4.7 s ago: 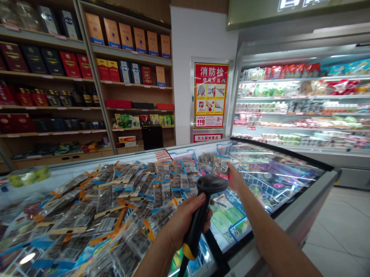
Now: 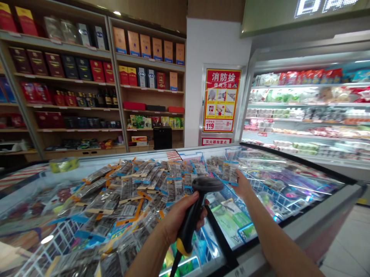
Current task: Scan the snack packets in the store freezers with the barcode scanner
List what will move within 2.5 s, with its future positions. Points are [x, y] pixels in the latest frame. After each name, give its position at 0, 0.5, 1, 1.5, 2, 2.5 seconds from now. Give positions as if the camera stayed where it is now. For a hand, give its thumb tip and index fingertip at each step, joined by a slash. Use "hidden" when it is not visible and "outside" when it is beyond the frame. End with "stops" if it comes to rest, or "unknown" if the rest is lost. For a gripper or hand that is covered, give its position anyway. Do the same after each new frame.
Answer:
black and yellow barcode scanner: [194, 210] [191, 208] [188, 207] [192, 207] [192, 209] [200, 216]
left hand: [197, 192]/[208, 204] [193, 188]/[205, 197] [191, 186]/[203, 195] [195, 190]/[205, 198] [196, 191]/[205, 200] [205, 198]/[212, 214]
right hand: [229, 169]/[227, 166] [254, 174]/[257, 171] unknown

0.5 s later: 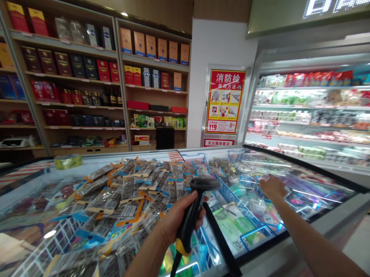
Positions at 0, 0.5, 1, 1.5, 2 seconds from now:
black and yellow barcode scanner: [193, 212] [190, 211] [194, 211] [194, 213] [202, 221]
left hand: [196, 191]/[208, 201] [193, 189]/[206, 199] [198, 193]/[207, 202] [198, 195]/[207, 204] [208, 202]/[215, 219]

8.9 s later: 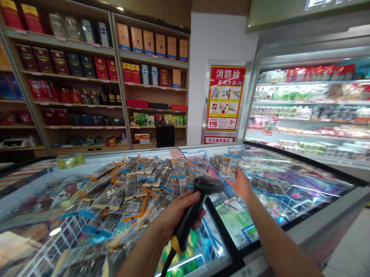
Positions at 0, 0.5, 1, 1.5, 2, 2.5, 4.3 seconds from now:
black and yellow barcode scanner: [194, 209] [193, 210] [193, 208] [194, 211] [191, 208] [180, 201] [174, 201]
left hand: [199, 193]/[200, 203] [199, 193]/[201, 203] [197, 192]/[199, 203] [201, 195]/[201, 202] [197, 191]/[198, 201] [186, 182]/[188, 196] [179, 179]/[184, 193]

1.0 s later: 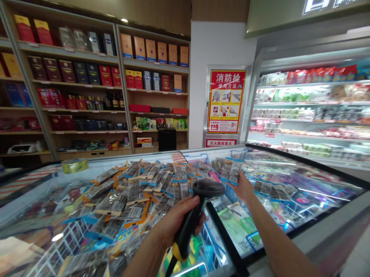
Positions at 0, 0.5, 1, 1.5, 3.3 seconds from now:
black and yellow barcode scanner: [194, 215] [196, 218] [192, 214] [182, 207] [175, 207]
left hand: [198, 198]/[200, 209] [202, 201]/[202, 208] [198, 197]/[199, 207] [187, 188]/[190, 202] [180, 185]/[185, 199]

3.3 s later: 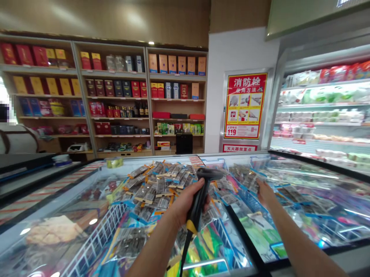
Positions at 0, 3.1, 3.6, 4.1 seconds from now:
black and yellow barcode scanner: [199, 198] [201, 196] [198, 196] [193, 193]

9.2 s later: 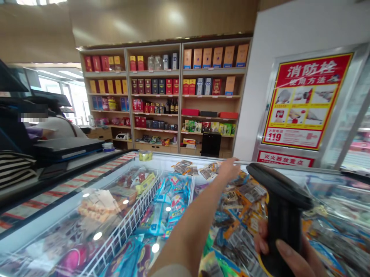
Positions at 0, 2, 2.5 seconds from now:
left hand: [226, 161]/[225, 158] [192, 171]/[189, 168] [190, 169]/[188, 164]

